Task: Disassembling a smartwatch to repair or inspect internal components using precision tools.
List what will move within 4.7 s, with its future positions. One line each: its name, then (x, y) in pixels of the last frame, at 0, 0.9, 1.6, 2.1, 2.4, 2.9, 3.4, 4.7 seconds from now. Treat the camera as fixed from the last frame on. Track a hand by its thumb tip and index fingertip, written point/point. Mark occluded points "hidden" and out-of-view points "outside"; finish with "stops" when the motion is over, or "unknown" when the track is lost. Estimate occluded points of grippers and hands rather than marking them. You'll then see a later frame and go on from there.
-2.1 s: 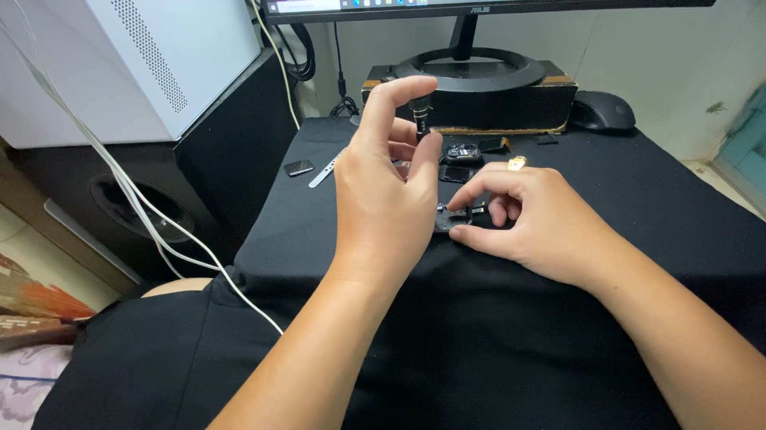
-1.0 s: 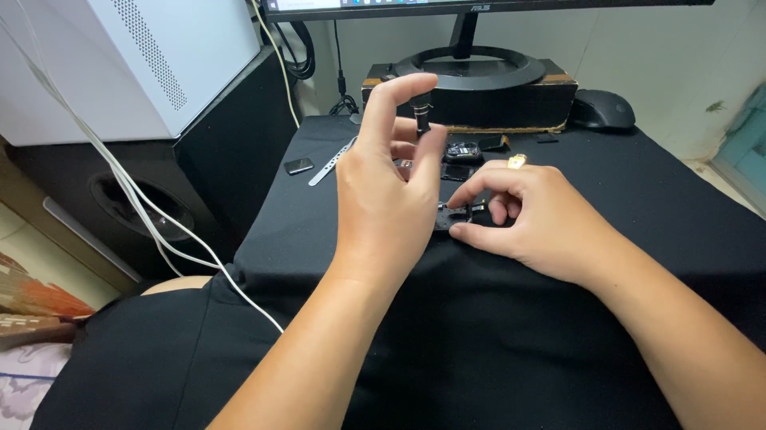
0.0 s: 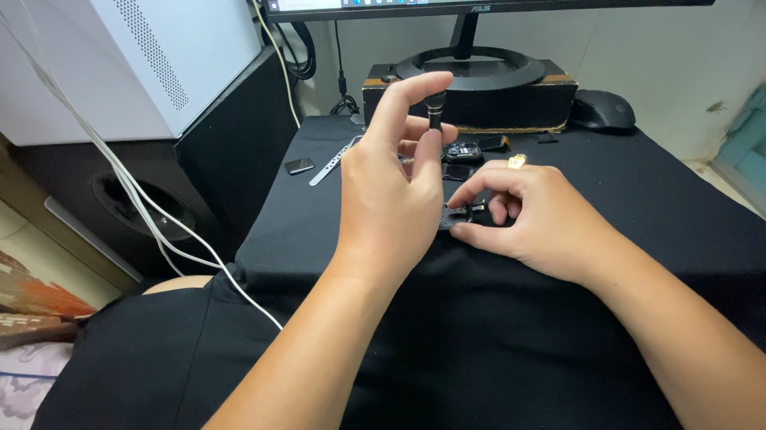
black precision screwdriver: (438, 142) (442, 141) (340, 157) (336, 160) (337, 160) (392, 146) (409, 155) (412, 157)
left hand: (426, 138)/(448, 85) (447, 151)/(465, 85) (333, 140)/(303, 107) (326, 146)/(299, 113) (328, 148)/(303, 113) (372, 131)/(346, 102) (397, 143)/(374, 107) (400, 141)/(379, 105)
right hand: (455, 234)/(450, 216) (452, 238)/(444, 223) (451, 232)/(432, 219) (452, 232)/(435, 217) (454, 227)/(440, 215) (465, 199)/(457, 192) (464, 204)/(461, 203) (463, 206)/(472, 210)

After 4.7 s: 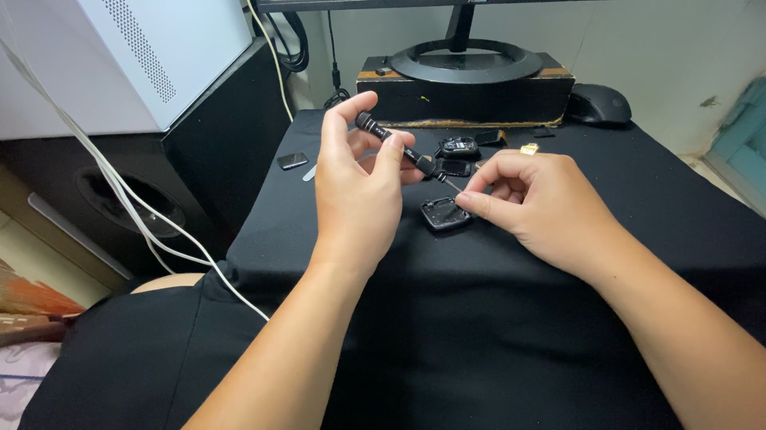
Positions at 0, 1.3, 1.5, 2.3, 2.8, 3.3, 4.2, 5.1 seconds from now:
black precision screwdriver: (408, 152) (404, 151) (405, 152) (406, 153) (406, 153) (407, 154) (408, 156) (391, 152)
left hand: (396, 135)/(374, 98) (388, 134)/(364, 100) (391, 135)/(365, 100) (391, 135)/(368, 103) (393, 136)/(367, 104) (391, 137)/(369, 105) (392, 138)/(369, 105) (386, 133)/(357, 96)
right hand: (459, 202)/(469, 206) (451, 232)/(450, 177) (450, 233)/(449, 182) (450, 232)/(450, 182) (450, 232)/(449, 183) (451, 231)/(450, 183) (451, 230)/(450, 182) (453, 232)/(458, 185)

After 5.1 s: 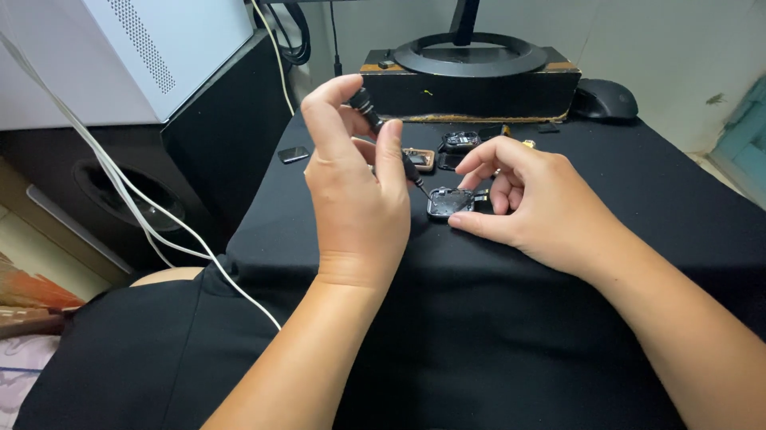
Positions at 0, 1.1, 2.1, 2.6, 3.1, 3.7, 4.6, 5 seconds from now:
black precision screwdriver: (393, 145) (428, 138) (434, 135) (430, 134) (439, 132) stops
left hand: (388, 125)/(358, 87) (420, 137)/(427, 77) (421, 125)/(441, 74) (439, 120)/(437, 80) (439, 121)/(451, 77) (445, 116)/(449, 78) (441, 125)/(450, 79) (442, 128)/(449, 79)

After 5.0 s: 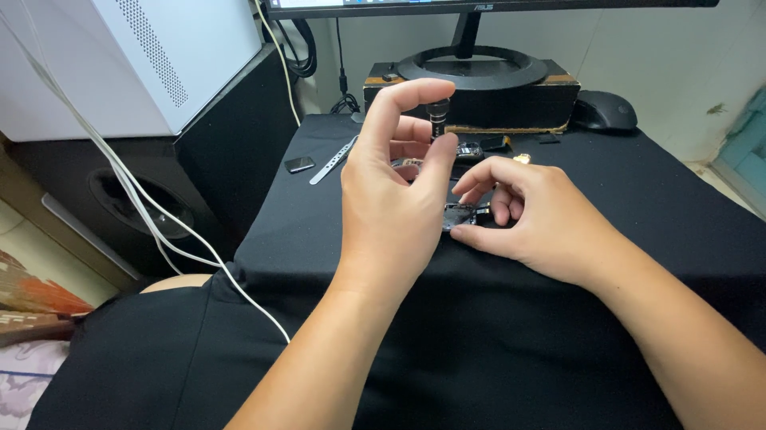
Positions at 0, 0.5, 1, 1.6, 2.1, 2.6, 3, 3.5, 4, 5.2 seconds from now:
left hand: (444, 143)/(451, 96) (434, 144)/(455, 92) (428, 141)/(455, 94) (446, 143)/(457, 98) (434, 145)/(455, 95) (428, 144)/(446, 95) (433, 146)/(455, 92) (439, 141)/(459, 95) (455, 142)/(452, 99) (451, 145)/(453, 98)

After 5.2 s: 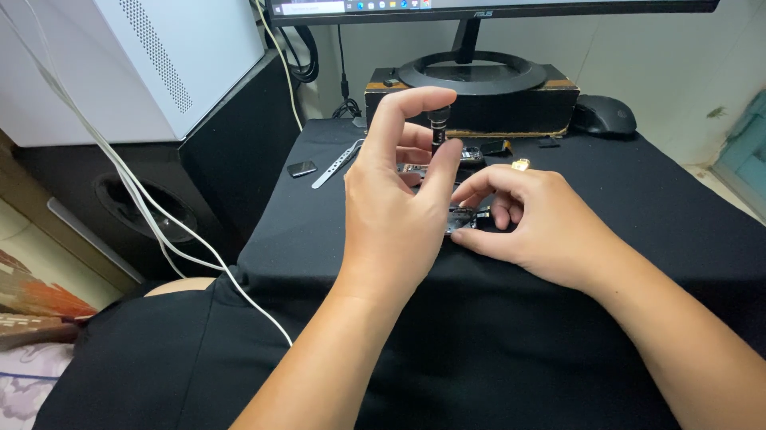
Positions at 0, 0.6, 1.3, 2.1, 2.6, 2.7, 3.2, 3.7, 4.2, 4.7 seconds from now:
left hand: (451, 150)/(453, 105) (432, 147)/(457, 105) (433, 149)/(458, 101) (451, 146)/(458, 102) (432, 152)/(454, 103) (428, 148)/(450, 106) (448, 155)/(452, 108) (438, 154)/(463, 105) (456, 154)/(463, 107) (441, 155)/(470, 103)

